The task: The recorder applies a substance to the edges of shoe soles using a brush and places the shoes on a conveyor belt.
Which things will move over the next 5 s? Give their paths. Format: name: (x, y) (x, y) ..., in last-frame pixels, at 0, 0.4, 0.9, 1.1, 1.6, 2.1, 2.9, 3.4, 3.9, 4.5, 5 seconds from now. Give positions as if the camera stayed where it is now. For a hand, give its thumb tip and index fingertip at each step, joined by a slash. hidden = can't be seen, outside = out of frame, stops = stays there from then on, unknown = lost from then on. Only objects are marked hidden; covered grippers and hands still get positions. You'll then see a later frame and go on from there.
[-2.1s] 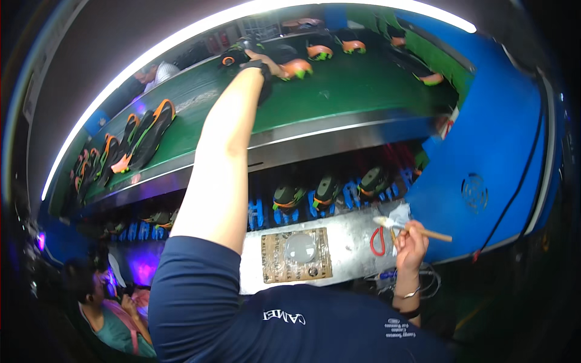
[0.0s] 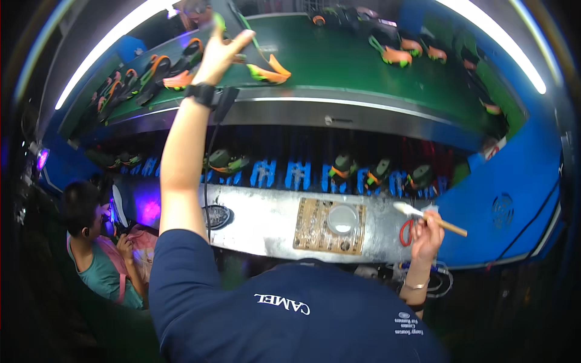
wooden-handled brush: (430, 219) (394, 210) (375, 212) (376, 213) (379, 195) (380, 201) (383, 196) (389, 184) (399, 171) (400, 169) (405, 184)
black sole with orange heel: (245, 41) (274, 184) (280, 178) (284, 169) (299, 163) (304, 161) (309, 169) (323, 178) (333, 181) (335, 187) (340, 196)
left hand: (251, 39)/(234, 26) (248, 177)/(276, 169) (266, 186)/(267, 165) (279, 186)/(273, 157) (302, 192)/(302, 163) (306, 185)/(304, 156) (302, 172)/(299, 141) (322, 184)/(317, 149) (333, 195)/(329, 156) (333, 199)/(330, 161) (340, 198)/(341, 162)
right hand: (431, 217)/(428, 210) (379, 210)/(380, 208) (360, 214)/(361, 214) (363, 216)/(362, 217) (358, 198)/(358, 193) (368, 202)/(365, 197) (362, 199)/(362, 195) (364, 183)/(369, 179) (375, 169)/(378, 164) (379, 166)/(380, 159) (383, 181)/(385, 176)

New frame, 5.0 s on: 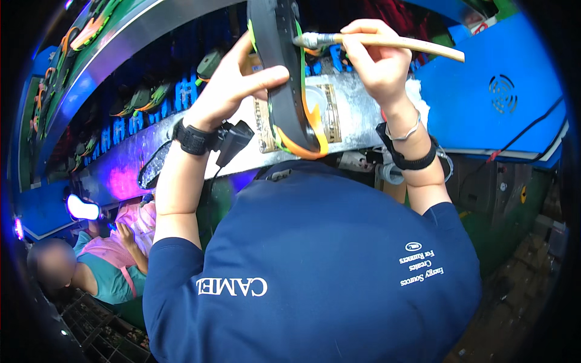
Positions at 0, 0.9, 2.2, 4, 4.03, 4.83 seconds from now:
wooden-handled brush: (379, 41) (462, 92) (436, 103) (453, 149) (455, 152) (465, 163)
black sole with orange heel: (286, 73) outside outside outside outside outside
left hand: (284, 74)/(276, 31) outside (112, 8)/(104, 8) outside outside outside
right hand: (344, 40)/(347, 33) (467, 92)/(463, 85) (441, 99)/(434, 93) (454, 146)/(451, 143) (456, 148)/(453, 145) (466, 160)/(463, 156)

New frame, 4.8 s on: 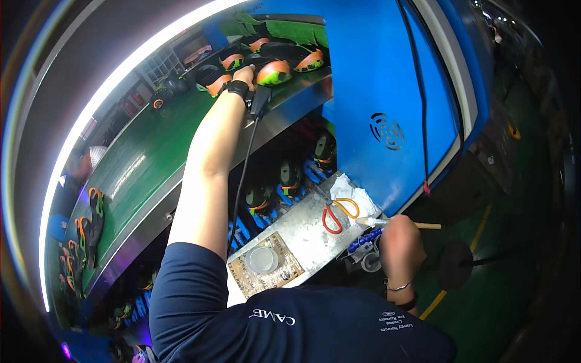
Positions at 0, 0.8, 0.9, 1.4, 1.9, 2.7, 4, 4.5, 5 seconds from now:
wooden-handled brush: (399, 224) (317, 210) (325, 211) (401, 238) (368, 224) (317, 236) (362, 217) (337, 207) (344, 212)
black sole with orange heel: (267, 68) (259, 76) (259, 76) (281, 70) (205, 155) (159, 260) (280, 79) (261, 81) (272, 75)
left hand: (253, 62)/(255, 68) (105, 174)/(108, 177) (139, 145)/(141, 149) (282, 76)/(277, 79) (204, 160)/(219, 149) (168, 246)/(162, 228) (274, 66)/(274, 69) (308, 100)/(289, 91) (236, 105)/(231, 103)
right hand: (398, 221)/(394, 220) (315, 209)/(313, 208) (323, 211)/(320, 210) (400, 235)/(396, 233) (367, 220)/(363, 218) (319, 233)/(313, 231) (360, 213)/(358, 212) (339, 202)/(334, 203) (345, 205)/(339, 205)

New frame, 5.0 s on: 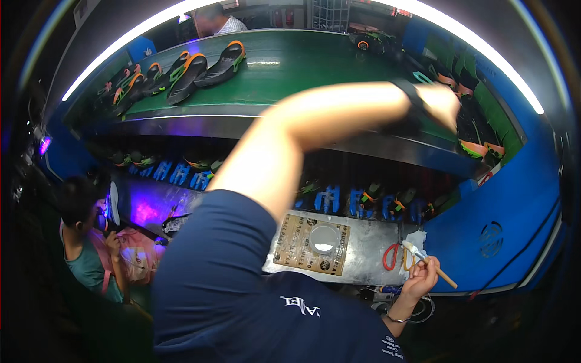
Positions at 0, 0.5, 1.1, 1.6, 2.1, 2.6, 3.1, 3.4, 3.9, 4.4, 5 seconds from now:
wooden-handled brush: (429, 264) (414, 261) (407, 265) (418, 277) (397, 233) (355, 231) (349, 233) (353, 235) (359, 230) (358, 216) (349, 209)
black sole with orange heel: (221, 65) (226, 64) (270, 66) (286, 64) (256, 176) (254, 223) (261, 233) (256, 231) (243, 224) (247, 234) (248, 244)
left hand: (444, 126)/(436, 117) (227, 73)/(218, 66) (264, 68)/(255, 65) (291, 62)/(287, 59) (242, 139)/(265, 138) (243, 207)/(261, 210) (245, 212)/(263, 215) (245, 211)/(263, 213) (246, 206)/(265, 209) (248, 208)/(267, 210) (252, 208)/(271, 211)
right hand: (435, 261)/(430, 257) (417, 258)/(415, 254) (411, 261)/(408, 257) (422, 274)/(418, 271) (394, 230)/(393, 227) (342, 231)/(343, 230) (337, 235)/(339, 234) (339, 238)/(341, 237) (347, 229)/(345, 230) (341, 217)/(340, 211) (328, 211)/(328, 204)

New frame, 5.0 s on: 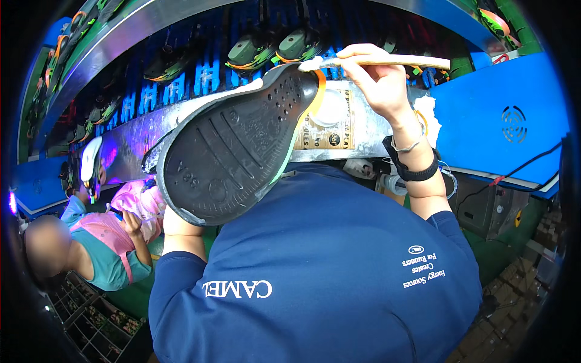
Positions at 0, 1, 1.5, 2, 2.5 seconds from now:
wooden-handled brush: (374, 61) (381, 78) (378, 68) (374, 88) (374, 115)
black sole with orange heel: (243, 141) (250, 143) (259, 141) (268, 134) (278, 125)
left hand: (232, 88)/(260, 84) (250, 77)/(274, 76) (248, 86)/(267, 69) (274, 66)/(290, 73) (295, 65)/(305, 72)
right hand: (345, 67)/(342, 57) (360, 76)/(357, 73) (353, 73)/(350, 63) (343, 100)/(339, 94) (339, 135)/(332, 130)

